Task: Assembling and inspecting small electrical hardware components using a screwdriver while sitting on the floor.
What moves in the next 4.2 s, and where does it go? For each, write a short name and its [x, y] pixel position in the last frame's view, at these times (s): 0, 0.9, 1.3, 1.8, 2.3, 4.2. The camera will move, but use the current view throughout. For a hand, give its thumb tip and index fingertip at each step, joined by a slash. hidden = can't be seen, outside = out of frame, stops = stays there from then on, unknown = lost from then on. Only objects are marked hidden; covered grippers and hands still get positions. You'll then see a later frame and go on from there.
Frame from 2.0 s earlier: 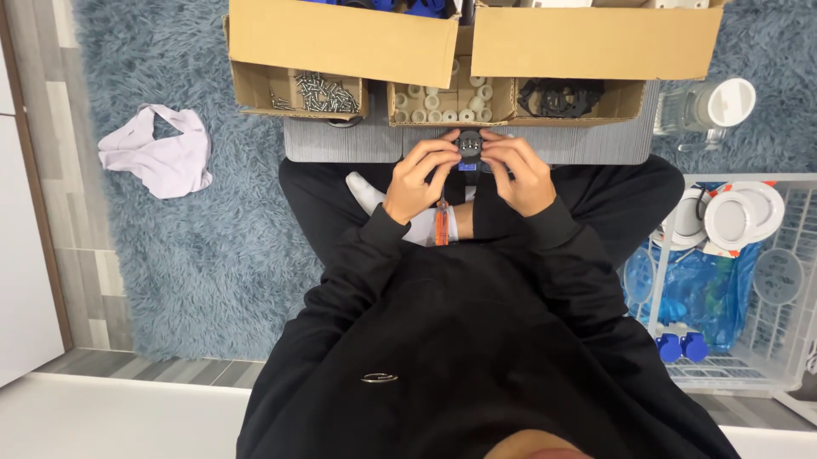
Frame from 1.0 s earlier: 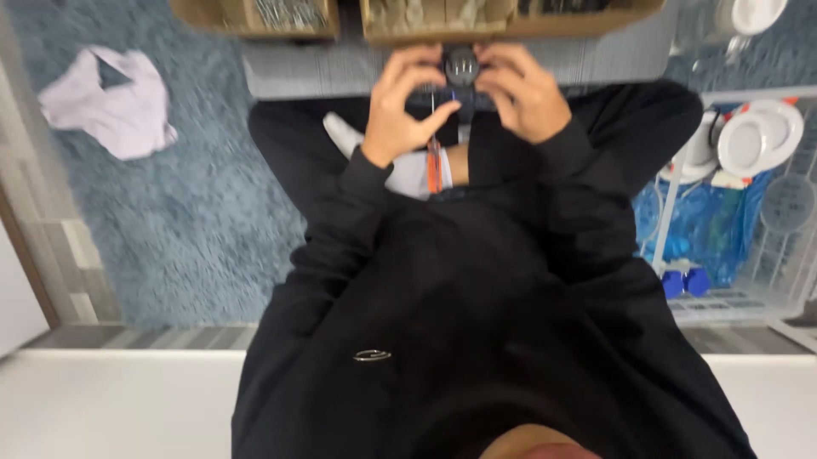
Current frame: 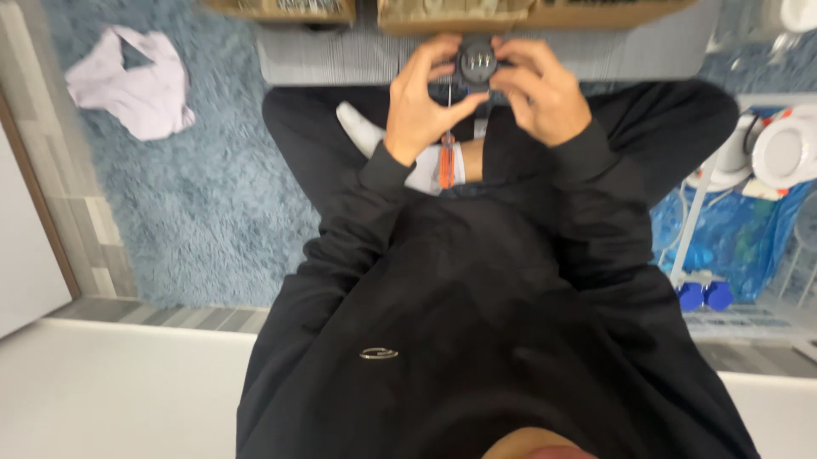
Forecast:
blue socket cover with black terminal insert: [475, 65] [488, 107] [492, 109] [493, 118] [483, 128] [416, 127]
left hand: [485, 97]/[458, 44] [495, 132]/[477, 81] [492, 137]/[484, 90] [481, 127]/[479, 90] [469, 118]/[464, 119] [438, 152]/[419, 96]
right hand: [501, 84]/[495, 82] [512, 86]/[504, 81] [513, 95]/[507, 85] [512, 103]/[512, 92] [500, 109]/[496, 102] outside

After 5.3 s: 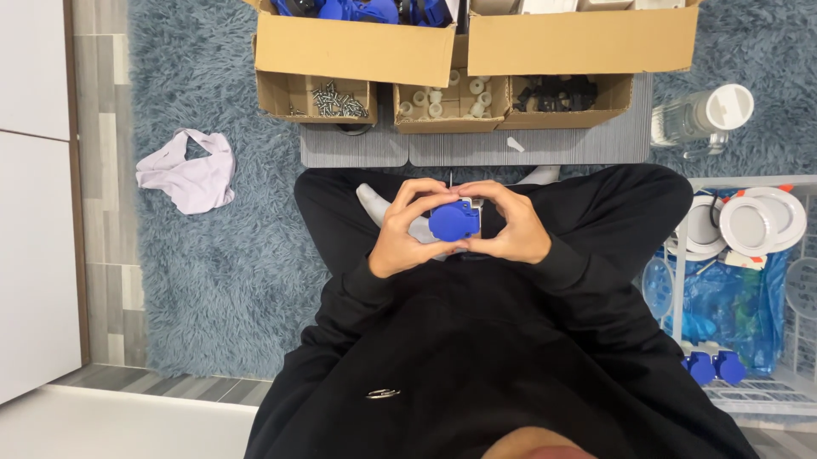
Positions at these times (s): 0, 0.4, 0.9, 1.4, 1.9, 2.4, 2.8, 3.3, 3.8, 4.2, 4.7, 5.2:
blue socket cover with black terminal insert: [453, 221] [449, 217] [415, 207] [408, 209] [410, 212] [414, 211] [414, 212] [410, 211] [411, 215] [419, 213] [421, 212] [436, 215]
white plastic socket housing: [465, 214] [462, 212] [422, 190] [418, 197] [421, 201] [426, 201] [425, 201] [423, 200] [426, 200] [431, 197] [429, 194] [436, 195]
left hand: [467, 244]/[456, 197] [468, 249]/[456, 180] [429, 204]/[422, 162] [421, 204]/[421, 185] [418, 209]/[422, 186] [421, 211]/[427, 188] [420, 210]/[427, 188] [419, 212]/[422, 187] [419, 209]/[431, 182] [426, 203]/[434, 180] [434, 205]/[437, 179] [458, 219]/[442, 182]
right hand: [454, 244]/[462, 194] [453, 235]/[467, 191] [435, 218]/[433, 162] [433, 120]/[453, 106] [439, 106]/[452, 107] [427, 94]/[440, 98] [422, 94]/[416, 76] [450, 121]/[459, 96] [460, 211]/[454, 201] [457, 212]/[452, 204] [455, 211]/[454, 201] [460, 201]/[461, 192]

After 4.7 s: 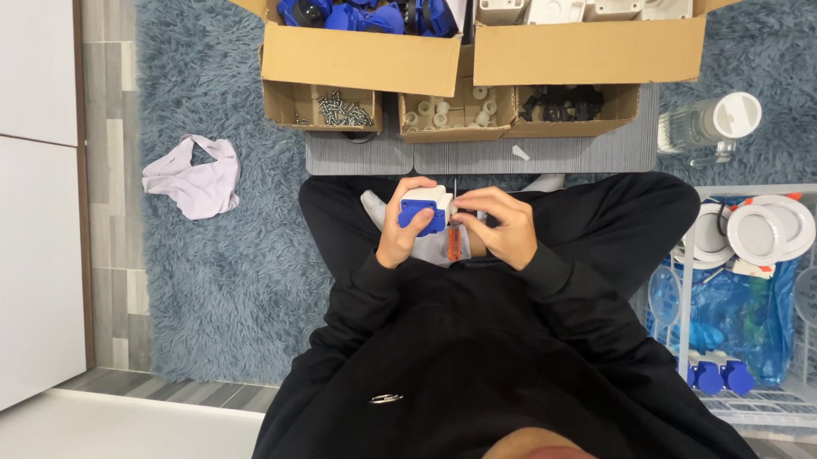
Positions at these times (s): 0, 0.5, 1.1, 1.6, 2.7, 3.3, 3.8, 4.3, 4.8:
blue socket cover with black terminal insert: [421, 217] [436, 220] [461, 232] [466, 246] [462, 167] [470, 160] stops
white plastic socket housing: [429, 199] [436, 199] [458, 210] [473, 222] [458, 171] [466, 163] stops
orange-handled screwdriver: [453, 235] [453, 235] [453, 235] [453, 235] [453, 235] [446, 234] [476, 217] [421, 159] [331, 121]
left hand: [434, 210]/[437, 184] [458, 223]/[442, 186] [483, 237]/[466, 192] [489, 246]/[493, 216] [472, 190]/[457, 146] [474, 181]/[450, 136] [431, 195]/[410, 205] [420, 193]/[396, 218] [419, 192]/[399, 216]
right hand: [455, 215]/[455, 205] [460, 206]/[461, 196] [478, 183]/[470, 219] [472, 183]/[476, 221] [459, 219]/[476, 222] [455, 238]/[442, 229] [474, 228]/[469, 214] [500, 170]/[504, 140] [391, 128]/[385, 100]

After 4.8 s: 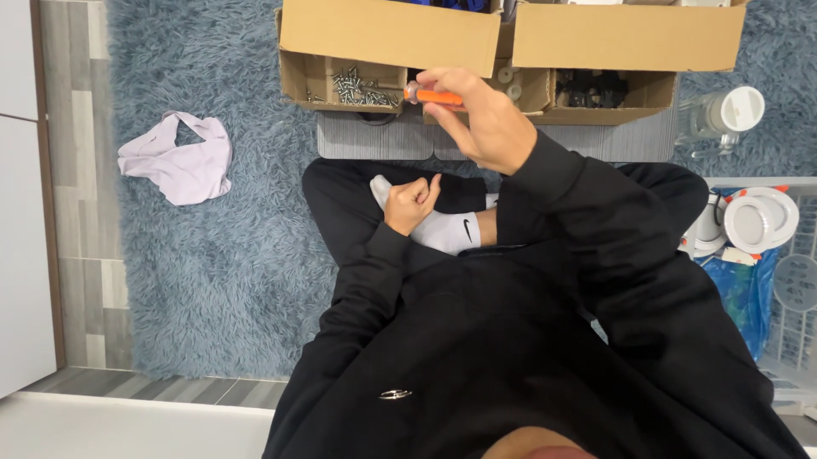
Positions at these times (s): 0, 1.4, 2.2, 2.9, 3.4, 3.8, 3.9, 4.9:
orange-handled screwdriver: [425, 94] [539, 87] [555, 98] [628, 91] [606, 89] [586, 88] [580, 88] [572, 96]
small metal screw: hidden [391, 85] [394, 103] [454, 136] [483, 133] [511, 130] [521, 129] [521, 129]
left hand: [436, 178]/[414, 203] [379, 91]/[381, 72] [378, 107]/[372, 97] [453, 144]/[441, 136] [509, 177]/[490, 140] [511, 164]/[494, 137] stops
right hand: [430, 109]/[430, 77] [570, 91]/[608, 68] [595, 101]/[626, 80] [630, 98]/[699, 64] unknown

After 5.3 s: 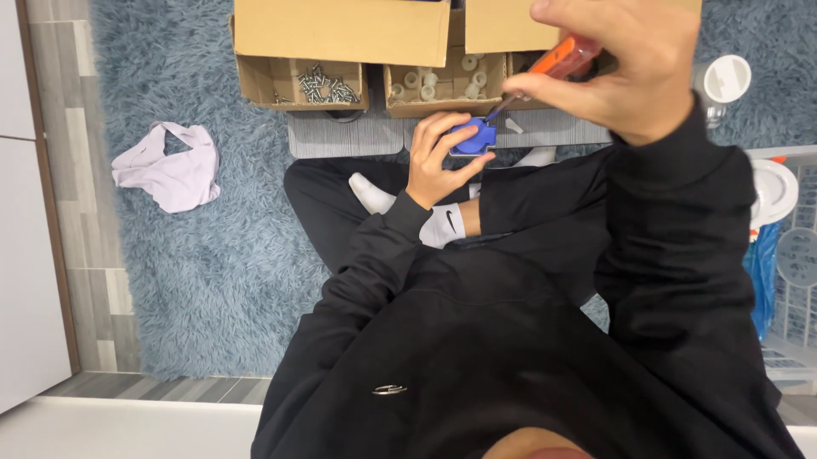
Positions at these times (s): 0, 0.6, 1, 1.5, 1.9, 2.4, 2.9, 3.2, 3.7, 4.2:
orange-handled screwdriver: [543, 70] [537, 84] [536, 72] [529, 76] [528, 79] [526, 81] [524, 80] [531, 75] [528, 87] [529, 73]
right hand: [502, 74]/[544, 13] [562, 95]/[528, 17] [499, 71]/[535, 25] [536, 99]/[526, 4] [508, 96]/[518, 26] [491, 76]/[517, 12] [509, 88]/[520, 25] [483, 73]/[527, 25] [546, 103]/[524, 6] [484, 78]/[525, 19]

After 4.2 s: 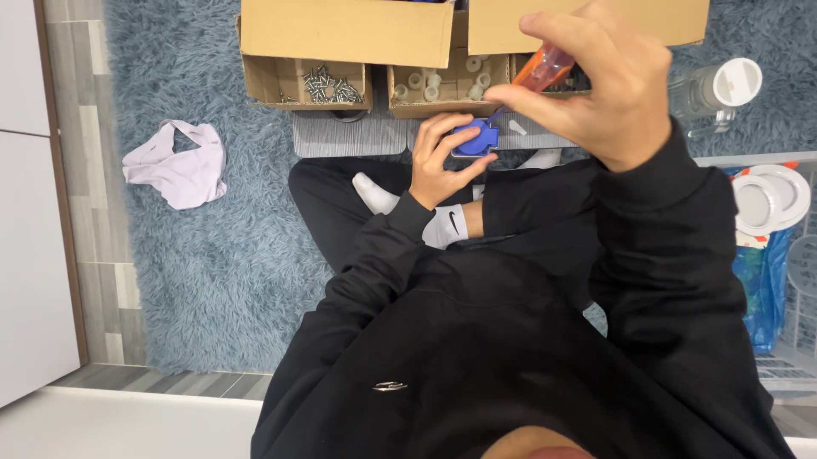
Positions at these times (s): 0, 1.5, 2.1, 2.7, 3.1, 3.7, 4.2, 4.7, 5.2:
orange-handled screwdriver: [535, 77] [529, 92] [532, 80] [526, 99] [531, 94] [567, 90] [426, 110] [392, 98] [403, 85]
left hand: [493, 155]/[477, 130] [492, 157]/[476, 133] [491, 158]/[477, 134] [494, 161]/[481, 137] [496, 160]/[481, 136] [495, 160]/[481, 137] [490, 164]/[481, 141] stops
right hand: [490, 81]/[532, 24] [547, 106]/[514, 27] [491, 84]/[527, 38] [537, 121]/[512, 42] [506, 71]/[542, 26] [580, 72]/[641, 19] [440, 116]/[463, 95] [398, 108]/[412, 90] [410, 99]/[426, 77]

